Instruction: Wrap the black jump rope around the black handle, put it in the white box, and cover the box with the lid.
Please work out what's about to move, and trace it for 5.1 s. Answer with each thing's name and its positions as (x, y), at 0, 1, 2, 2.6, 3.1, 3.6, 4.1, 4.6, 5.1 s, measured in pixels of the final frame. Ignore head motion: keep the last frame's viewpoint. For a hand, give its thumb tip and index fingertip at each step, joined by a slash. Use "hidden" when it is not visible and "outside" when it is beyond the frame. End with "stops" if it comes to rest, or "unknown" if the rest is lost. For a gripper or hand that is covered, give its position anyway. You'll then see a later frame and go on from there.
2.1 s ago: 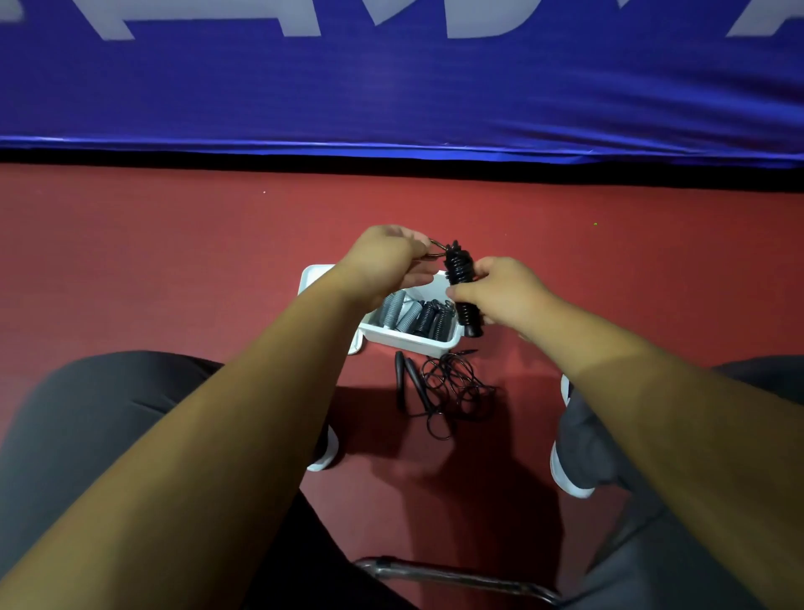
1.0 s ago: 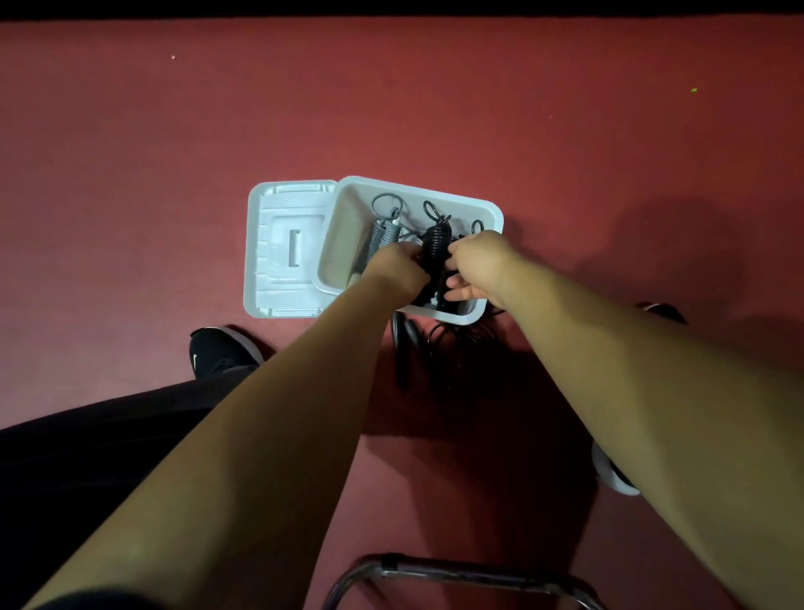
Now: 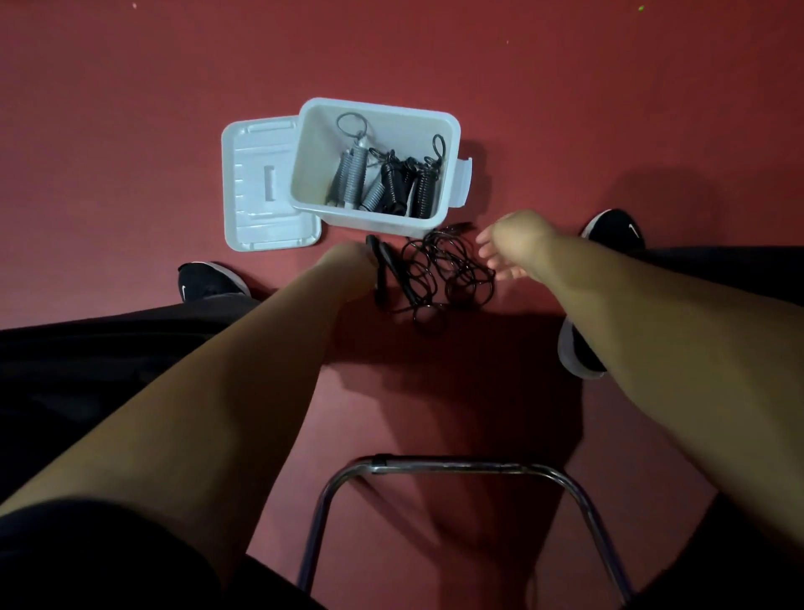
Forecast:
black jump rope with black handles: (425, 270) (429, 280) (459, 240) (504, 134) (525, 113) outside (572, 116) (514, 112) outside
left hand: (367, 270)/(373, 265) (394, 304)/(399, 288) (470, 256)/(476, 237) (594, 132)/(514, 133) (387, 67)/outside (497, 121)/(489, 171) outside outside (459, 150)/(466, 193)
right hand: (495, 234)/(480, 244) (471, 281)/(465, 293) (467, 199)/(456, 215) (507, 52)/(478, 108) (489, 49)/(475, 97) outside (511, 113)/(488, 122) (397, 100)/(442, 70) outside

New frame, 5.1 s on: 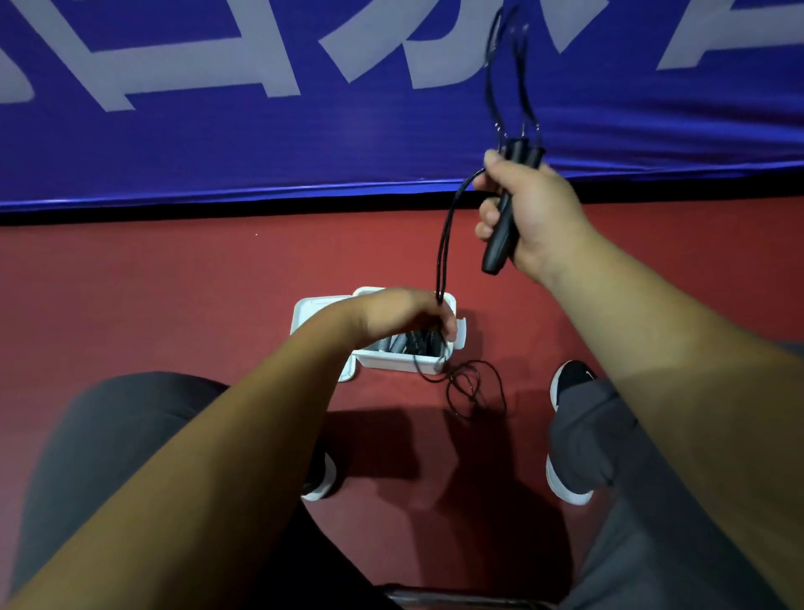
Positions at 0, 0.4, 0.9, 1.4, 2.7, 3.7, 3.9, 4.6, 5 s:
black jump rope with black handles: (509, 208) (507, 248) (472, 271) (439, 249) (441, 235) (428, 238) stops
left hand: (439, 314)/(445, 333) (377, 307)/(375, 325) (421, 255)/(423, 222) (398, 223)/(408, 223) (416, 202)/(413, 176) (398, 194)/(396, 180) (400, 200)/(400, 187) (389, 195)/(399, 199) (397, 191)/(395, 197)
right hand: (484, 160)/(493, 169) (466, 226)/(481, 229) (439, 269)/(447, 267) (439, 287)/(440, 261) (418, 266)/(432, 256) (405, 275)/(404, 260) (399, 277)/(396, 259) (402, 287)/(414, 271) (412, 275)/(408, 266)

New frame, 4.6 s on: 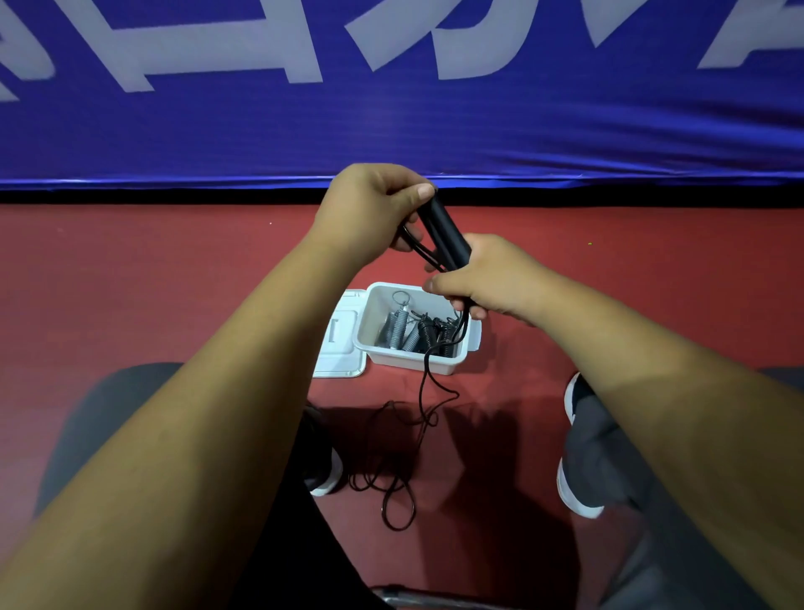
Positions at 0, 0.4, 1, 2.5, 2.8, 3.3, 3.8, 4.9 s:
black jump rope with black handles: (448, 244) (450, 241) (475, 203) (481, 202) (501, 194) (503, 184) (445, 297) (475, 250)
left hand: (419, 191)/(428, 195) (428, 186)/(425, 193) (411, 218)/(423, 221) (400, 227)/(414, 217) (396, 229)/(415, 222) (404, 217)/(407, 207) (427, 250)/(432, 236) (420, 283)/(410, 271)
right hand: (427, 288)/(439, 270) (437, 275)/(432, 266) (446, 225)/(437, 218) (464, 219)/(443, 240) (472, 206)/(464, 224) (485, 184)/(456, 213) (457, 343)/(424, 346) (462, 282)/(467, 257)

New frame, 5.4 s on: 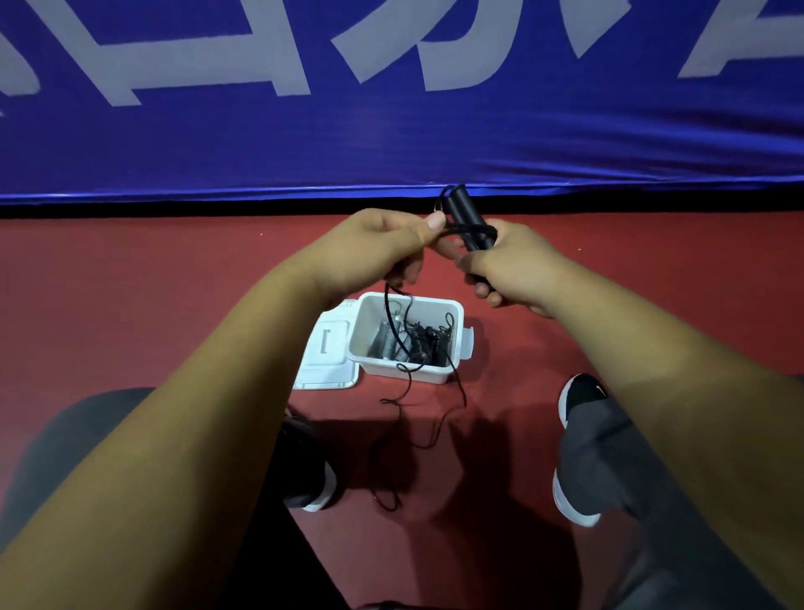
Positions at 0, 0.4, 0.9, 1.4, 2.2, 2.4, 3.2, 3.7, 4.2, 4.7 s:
black jump rope with black handles: (475, 234) (474, 219) (499, 221) (471, 223) (448, 231) (447, 231) (494, 219) (484, 227) (468, 232) (443, 315)
left hand: (439, 219)/(450, 256) (418, 277)/(429, 285) (399, 259)/(386, 265) (425, 194)/(425, 236) (431, 195)/(440, 205) (432, 194)/(442, 209) (450, 244)/(451, 268) (446, 293)/(476, 291) (424, 294)/(431, 307) (433, 267)/(456, 242)
right hand: (460, 262)/(458, 247) (461, 250)/(456, 235) (484, 253)/(481, 240) (464, 259)/(459, 244) (428, 274)/(435, 257) (435, 274)/(433, 257) (479, 257)/(480, 239) (473, 217)/(470, 237) (467, 250)/(466, 246) (467, 347)/(446, 361)

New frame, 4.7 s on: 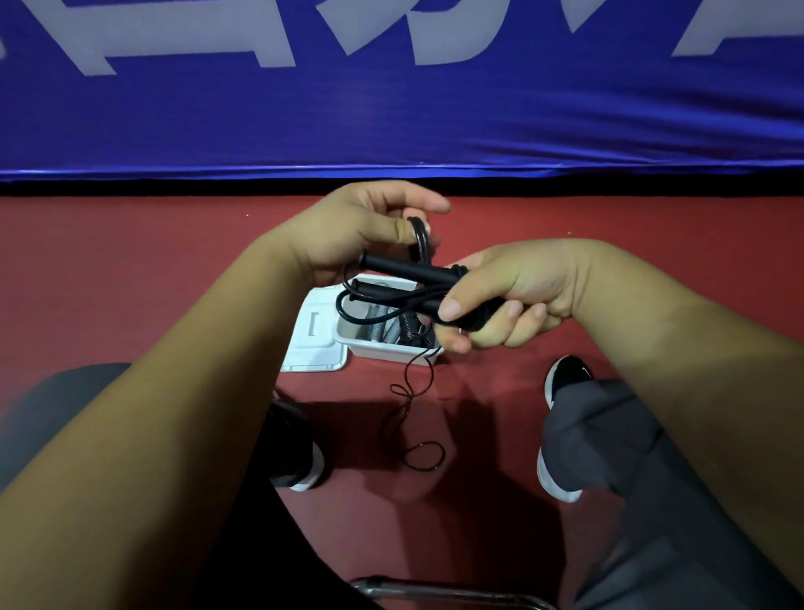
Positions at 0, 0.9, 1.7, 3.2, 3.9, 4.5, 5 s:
black jump rope with black handles: (427, 292) (437, 260) (445, 211) (470, 158) (427, 204) (408, 305) (426, 279)
left hand: (418, 243)/(442, 217) (397, 286)/(397, 278) (387, 191)/(415, 216) (385, 208)/(377, 246) (375, 277)/(382, 274) (395, 239)/(405, 221) (395, 270)/(410, 265)
right hand: (450, 323)/(430, 338) (446, 286)/(438, 278) (440, 248)/(437, 231) (473, 145)/(457, 180) (421, 206)/(421, 218) (421, 329)/(420, 334) (438, 304)/(432, 298)

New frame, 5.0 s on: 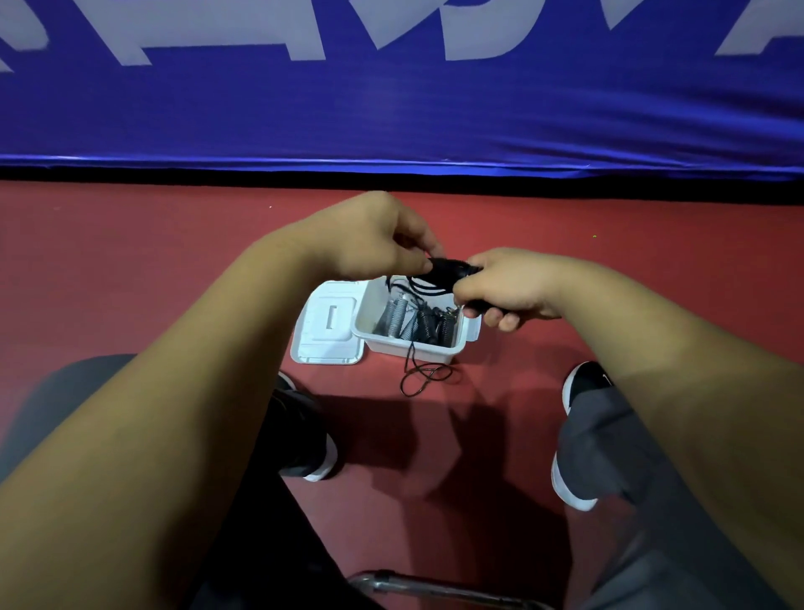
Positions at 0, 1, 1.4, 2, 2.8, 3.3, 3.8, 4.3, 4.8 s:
black jump rope with black handles: (452, 277) (476, 216) (488, 215) (475, 212) (446, 230) (439, 306) (456, 263) (454, 271) (462, 241)
left hand: (422, 266)/(439, 262) (423, 268)/(421, 257) (436, 222)/(438, 234) (416, 272)/(425, 275) (419, 269)/(427, 277) (436, 254)/(441, 242) (416, 269)/(439, 252) (413, 271)/(417, 264) (419, 240)/(421, 247)
right hand: (463, 302)/(457, 297) (463, 183)/(455, 220) (485, 191)/(476, 218) (473, 203)/(471, 224) (437, 236)/(432, 249) (439, 320)/(439, 330) (456, 278)/(458, 282) (450, 284)/(457, 287) (447, 204)/(449, 246)

